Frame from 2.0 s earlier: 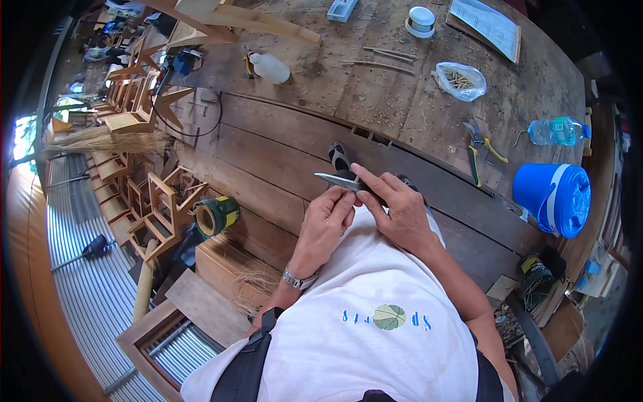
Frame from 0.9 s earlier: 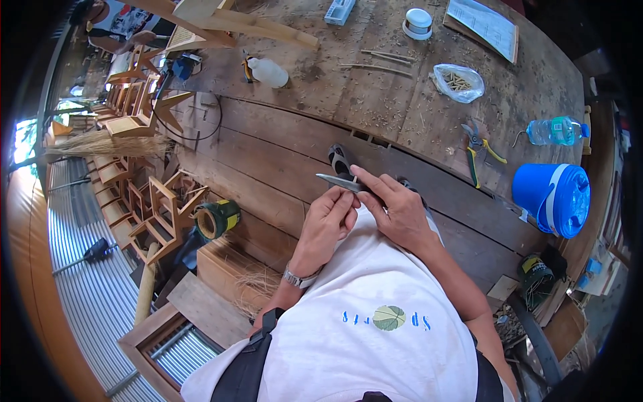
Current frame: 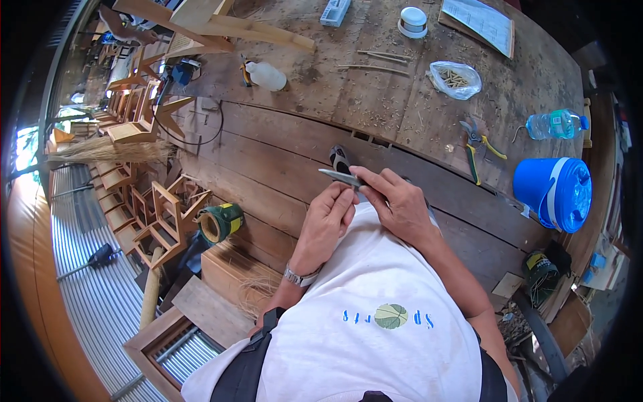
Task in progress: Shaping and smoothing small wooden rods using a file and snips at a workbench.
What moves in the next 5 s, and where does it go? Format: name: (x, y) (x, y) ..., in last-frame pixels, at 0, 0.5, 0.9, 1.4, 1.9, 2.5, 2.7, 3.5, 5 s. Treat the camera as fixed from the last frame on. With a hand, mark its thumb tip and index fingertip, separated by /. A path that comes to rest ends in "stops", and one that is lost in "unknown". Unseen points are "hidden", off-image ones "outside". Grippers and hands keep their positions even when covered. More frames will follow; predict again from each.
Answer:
knife with dark handle: (352, 181) (353, 180) (373, 151) (359, 180) (384, 144) (394, 170) (413, 161) (387, 152) (389, 148)
thin wooden rod: (355, 190) (355, 177) (365, 190) (361, 176) (366, 190) (348, 154) (358, 165) (367, 168) (375, 201)
left hand: (349, 193)/(358, 205) (349, 188)/(359, 199) (359, 198)/(364, 213) (352, 185)/(363, 198) (359, 194)/(365, 208) (330, 133)/(332, 129) (341, 144)/(315, 128) (362, 177)/(368, 178) (368, 213)/(373, 218)
right hand: (367, 192)/(358, 167) (366, 193)/(358, 162) (378, 177)/(373, 150) (370, 193)/(364, 161) (389, 167)/(386, 141) (374, 184)/(370, 187) (393, 175)/(391, 180) (397, 172)/(395, 150) (398, 166)/(394, 143)

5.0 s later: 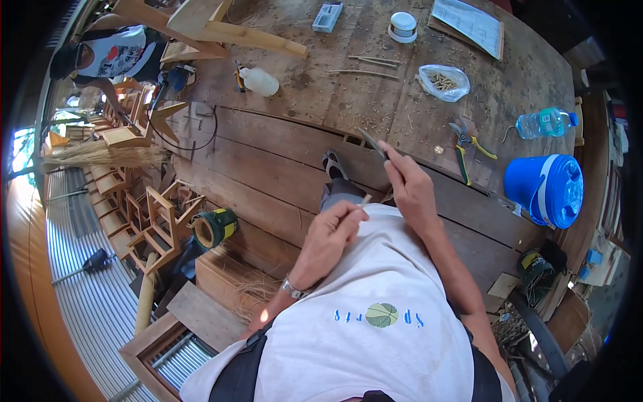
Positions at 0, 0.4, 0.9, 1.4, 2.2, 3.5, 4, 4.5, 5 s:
knife with dark handle: (379, 150) (349, 186) (349, 183) (349, 183) (342, 186) (365, 155) (359, 158) (346, 180) (348, 181)
thin wooden rod: (365, 201) (352, 193) (345, 191) (349, 193) (347, 185) (354, 197) (354, 191) (351, 180) (353, 177)
left hand: (358, 213)/(363, 218) (347, 196)/(354, 205) (339, 195)/(350, 204) (348, 197)/(354, 206) (341, 197)/(351, 208) (344, 201)/(352, 216) (344, 192)/(353, 207) (343, 183)/(352, 201) (343, 183)/(353, 200)
right hand: (388, 167)/(384, 145) (360, 198)/(353, 169) (363, 192)/(360, 165) (362, 197)/(354, 171) (356, 198)/(350, 166) (374, 175)/(369, 151) (373, 174)/(366, 150) (361, 192)/(350, 162) (361, 190)/(354, 158)

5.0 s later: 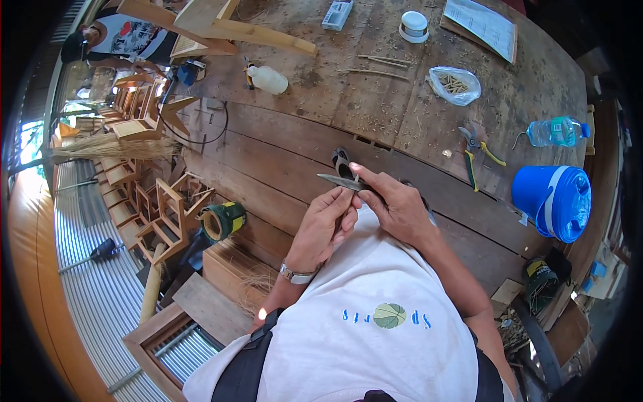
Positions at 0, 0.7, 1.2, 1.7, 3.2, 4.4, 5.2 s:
knife with dark handle: (351, 185) (351, 185) (355, 182) (364, 179) (379, 169) (372, 195) (381, 164)
thin wooden rod: (356, 182) (355, 181) (353, 194) (356, 193) (365, 194) (376, 207) (373, 183)
left hand: (345, 187)/(355, 204) (347, 190)/(357, 202) (349, 196)/(356, 210) (350, 200)/(355, 213) (361, 204)/(358, 207) (372, 209)/(365, 216) (364, 196)/(358, 197)
right hand: (363, 195)/(356, 162) (365, 196)/(358, 163) (369, 193)/(363, 164) (375, 193)/(369, 165) (388, 185)/(386, 157) (385, 209)/(380, 182) (387, 182)/(388, 155)

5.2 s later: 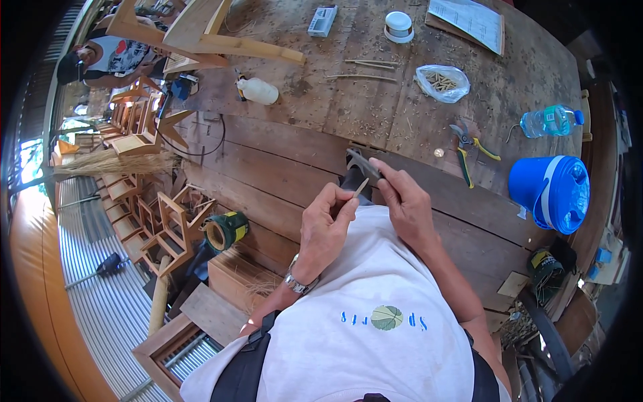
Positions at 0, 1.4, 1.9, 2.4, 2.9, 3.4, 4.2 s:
knife with dark handle: (370, 169) (419, 182) (433, 156) (408, 114) stops
thin wooden rod: (360, 189) (363, 85) stops
thin wooden rod: (377, 66) (377, 65) (394, 105) (335, 142) (337, 178) (330, 188) hidden
left hand: (354, 201)/(349, 203) (381, 73)/(380, 68) (377, 97)/(384, 93) (334, 148)/(333, 144) (351, 173)/(332, 146) (343, 185)/(337, 188) (322, 183)/(321, 183)
right hand: (377, 186)/(375, 160) (409, 177)/(406, 177) (417, 149)/(419, 142) (412, 118)/(414, 104) (389, 179)/(384, 175) (350, 183)/(356, 182) (337, 181)/(342, 187)

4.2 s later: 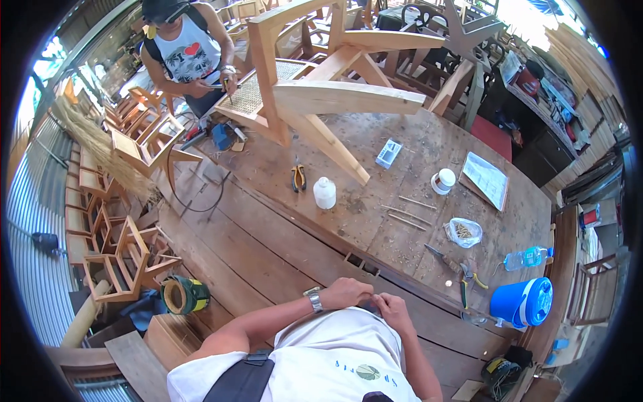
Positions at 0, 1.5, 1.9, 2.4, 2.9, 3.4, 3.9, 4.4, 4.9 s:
knife with dark handle: (440, 257) (399, 290) (359, 300) (358, 290) (358, 300) (359, 303) (359, 301) (363, 297) (387, 279)
thin wooden rod: hidden (379, 295) (361, 298) (345, 297) (358, 298) (359, 301) (357, 299) (354, 302) (359, 312)
left hand: (368, 295)/(363, 295) (374, 301)/(380, 305) (354, 305)/(357, 311) (340, 307)/(344, 317) (352, 304)/(356, 314) (352, 309)/(355, 318) (350, 305)/(355, 315) (352, 307)/(356, 315) (357, 322)/(358, 331)
right hand: (379, 296)/(378, 301) (401, 302)/(405, 279) (363, 312)/(368, 288) (364, 304)/(366, 283) (363, 311)/(364, 289) (362, 314)/(365, 291) (362, 311)/(364, 290) (367, 308)/(370, 287) (384, 291)/(389, 273)

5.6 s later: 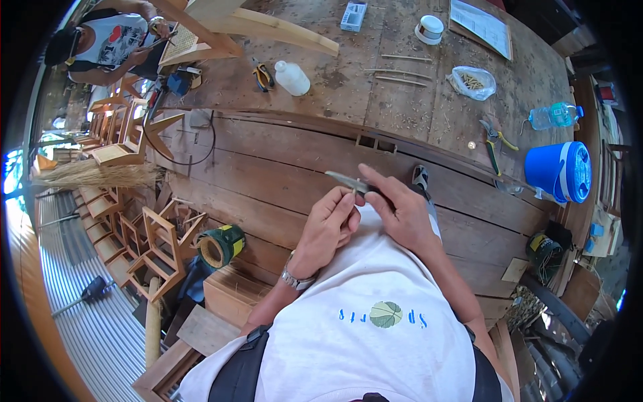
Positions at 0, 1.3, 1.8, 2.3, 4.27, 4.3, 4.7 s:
knife with dark handle: (357, 185) (366, 174) (355, 182) (355, 191) (397, 151) (401, 152) (413, 173)
thin wooden rod: (355, 189) (355, 191) (357, 191) (361, 188) (365, 206) (361, 202) (350, 194)
left hand: (351, 194)/(362, 205) (350, 199)/(359, 211) (354, 196)/(358, 207) (353, 197)/(363, 211) (352, 203)/(360, 215) (351, 204)/(360, 216) (346, 177)/(359, 186)
right hand: (370, 197)/(365, 168) (380, 188)/(377, 159) (373, 195)/(367, 170) (368, 202)/(361, 172) (395, 177)/(394, 156) (407, 167)/(407, 148) (390, 182)/(388, 182)

